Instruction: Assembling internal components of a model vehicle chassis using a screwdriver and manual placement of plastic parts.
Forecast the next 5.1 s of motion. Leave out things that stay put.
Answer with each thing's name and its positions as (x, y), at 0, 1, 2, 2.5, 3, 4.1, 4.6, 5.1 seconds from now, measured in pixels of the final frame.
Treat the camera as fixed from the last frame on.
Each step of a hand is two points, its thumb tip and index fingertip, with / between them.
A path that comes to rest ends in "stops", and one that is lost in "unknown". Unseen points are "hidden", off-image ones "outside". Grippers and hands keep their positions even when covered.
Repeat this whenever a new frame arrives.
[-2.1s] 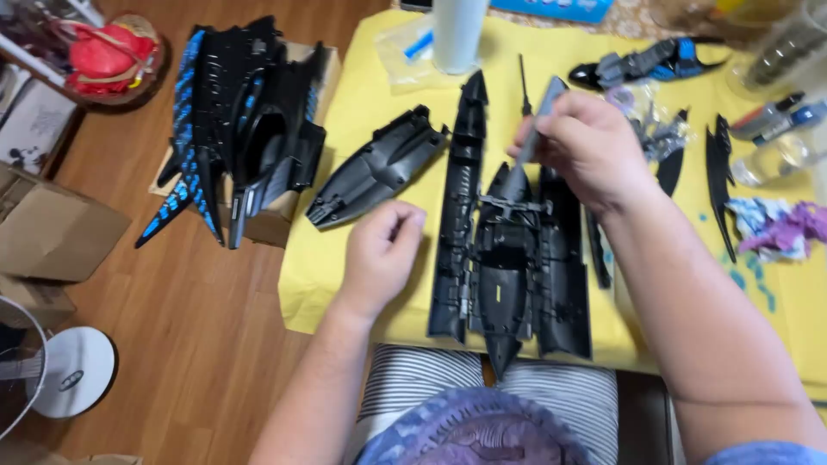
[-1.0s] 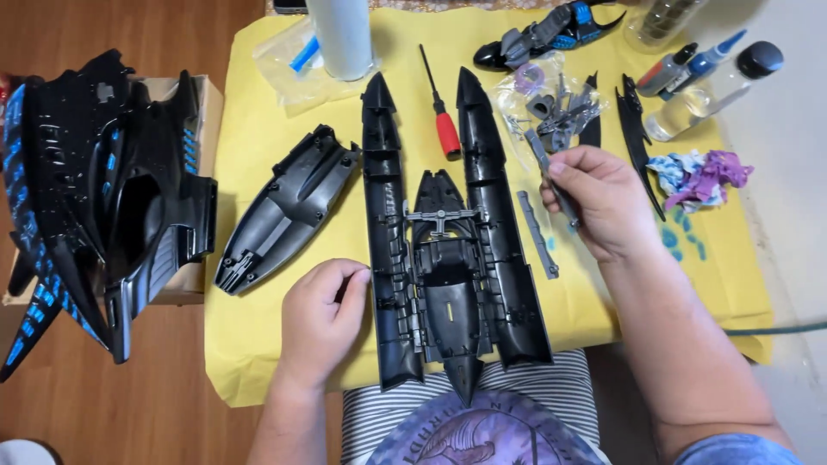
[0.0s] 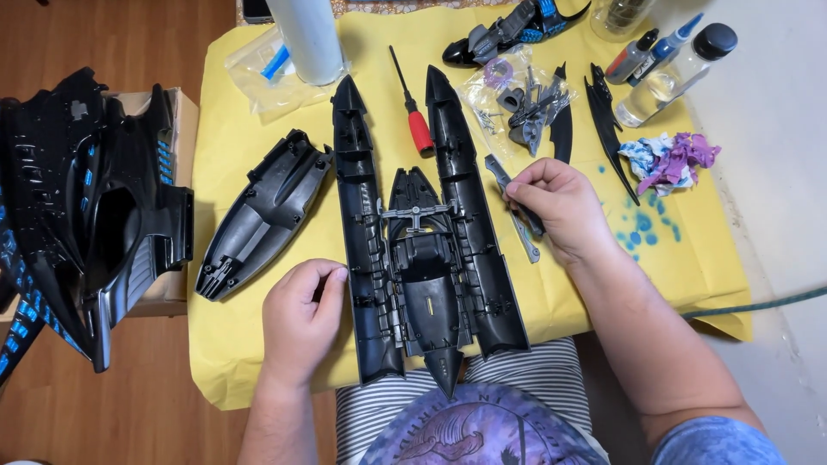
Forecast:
grey scalloped plastic strip: (512, 194) (493, 204) (484, 206) stops
left hand: (339, 268)/(344, 279) (329, 276)/(334, 285) (328, 277)/(334, 284) (330, 276)/(334, 283) (332, 276)/(337, 283) (318, 269)/(328, 274) (487, 249)/(481, 243) (491, 251)/(491, 239)
right hand: (506, 185)/(513, 183) (489, 193)/(487, 170) (481, 194)/(482, 169) (482, 193)/(483, 164) (487, 233)/(482, 227) (508, 198)/(501, 186) (497, 184)/(489, 177) (495, 196)/(484, 191)

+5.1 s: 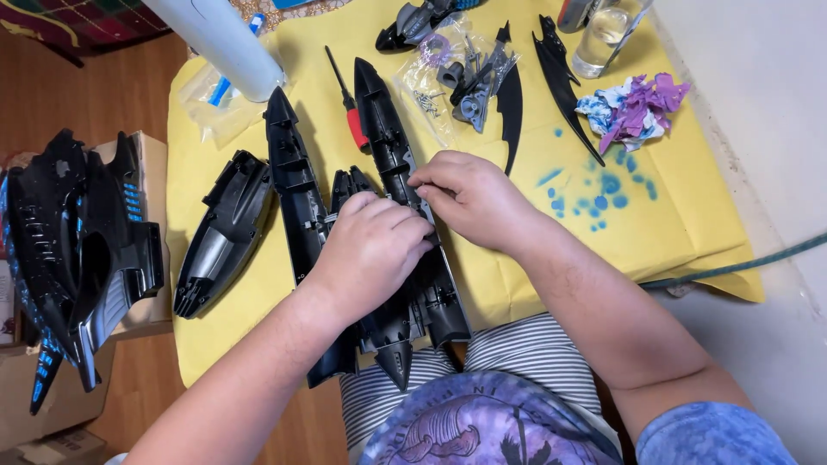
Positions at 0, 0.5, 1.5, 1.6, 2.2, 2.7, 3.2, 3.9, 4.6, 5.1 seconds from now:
left hand: (428, 243)/(424, 232) (427, 238)/(423, 237) (427, 238)/(424, 235) (426, 238)/(424, 235) (426, 237)/(425, 232) (402, 236)/(402, 225) (266, 297)/(274, 292) (274, 301)/(285, 297) (279, 293)/(287, 288) (279, 292)/(287, 287)
right hand: (422, 187)/(410, 184) (428, 179)/(415, 172) (422, 182)/(413, 176) (421, 186)/(411, 169) (422, 176)/(404, 165) (505, 114)/(492, 93) (510, 103)/(510, 84) (437, 93)/(432, 94) (446, 89)/(424, 86) (434, 95)/(411, 102)

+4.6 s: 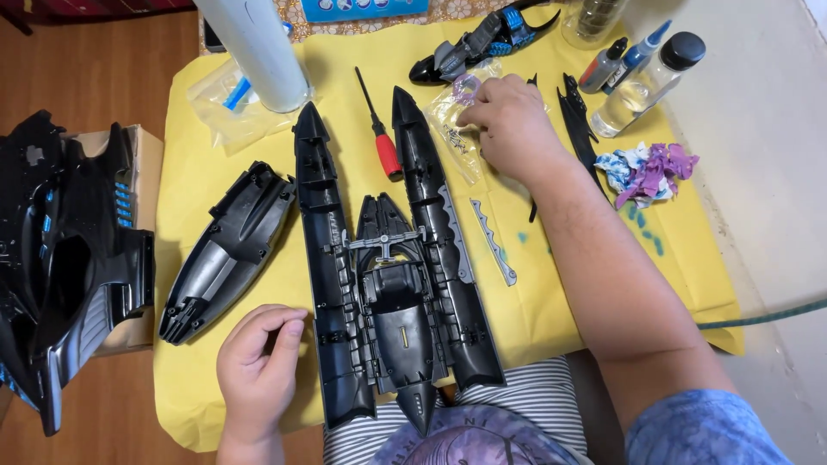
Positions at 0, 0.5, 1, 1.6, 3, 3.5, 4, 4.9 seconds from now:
right hand: (480, 128)/(458, 122) (469, 132)/(442, 135) (463, 133)/(452, 136) (454, 138)/(465, 141) (481, 129)/(460, 135) (487, 121)/(465, 124) (466, 134)/(456, 135) (462, 138)/(457, 140)

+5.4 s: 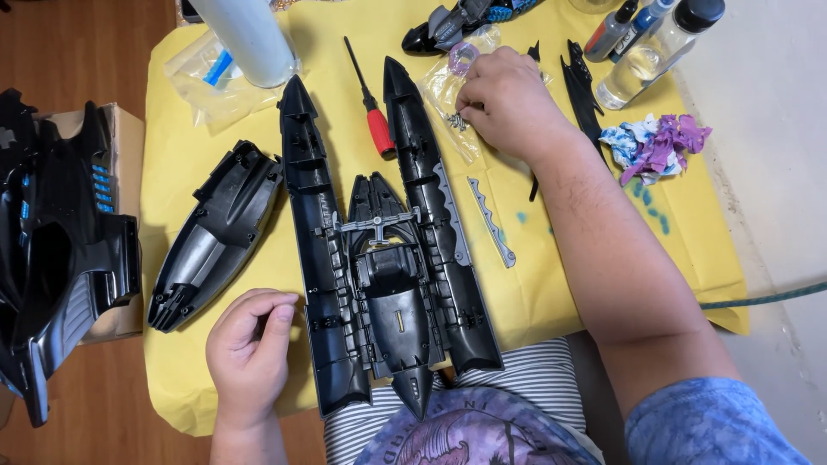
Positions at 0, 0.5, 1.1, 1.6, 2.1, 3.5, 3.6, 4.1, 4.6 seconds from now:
right hand: (464, 107)/(460, 110) (448, 120)/(457, 119) (477, 138)/(488, 143) (477, 116)/(471, 121) (466, 125)/(459, 125) (475, 149)/(473, 149) (472, 151)/(472, 149) (484, 148)/(483, 150) (506, 189)/(500, 188)

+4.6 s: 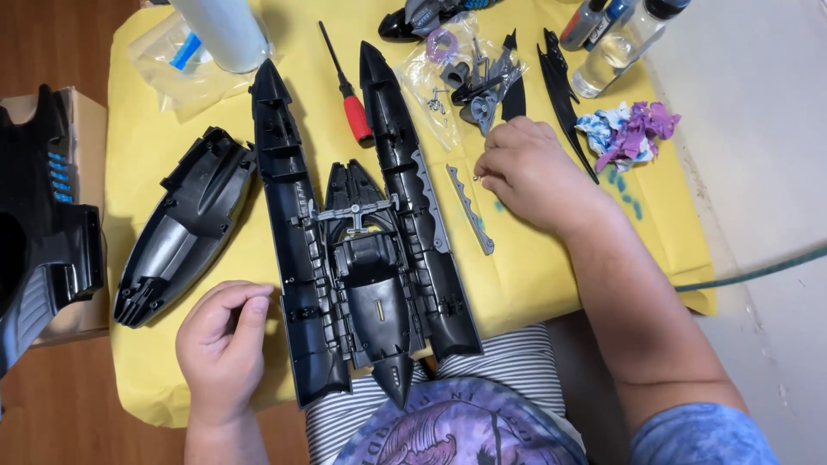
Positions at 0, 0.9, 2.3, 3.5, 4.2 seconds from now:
right hand: (484, 176)/(478, 176) (490, 161)/(480, 168) (486, 172)/(481, 173) (461, 98)/(443, 104) (428, 114)/(436, 112)

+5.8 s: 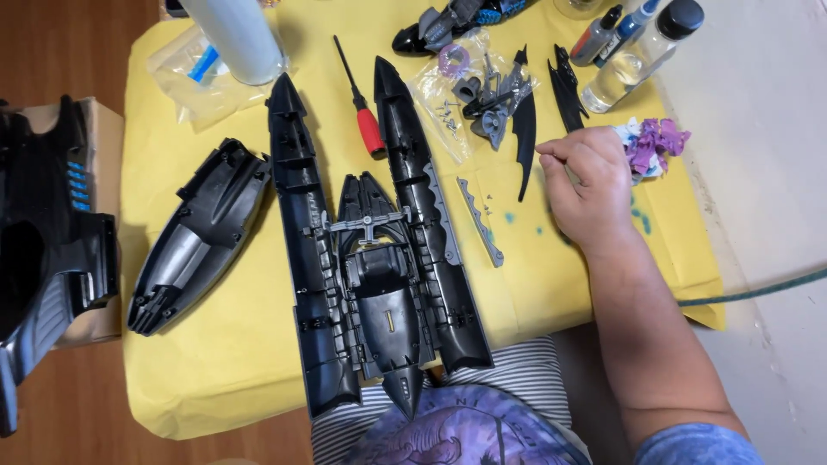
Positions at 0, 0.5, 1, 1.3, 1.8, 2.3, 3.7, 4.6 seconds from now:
red-handled screwdriver: (360, 105) (360, 105) (360, 105) (360, 105) (360, 105) (367, 126) (572, 428) (612, 246)
right hand: (547, 153)/(540, 150) (481, 220)/(489, 218) (506, 178)/(507, 175) (637, 140)/(617, 129) (404, 141)/(398, 131) (360, 81)/(353, 91) (724, 455)/(617, 412) (656, 229)/(637, 219)

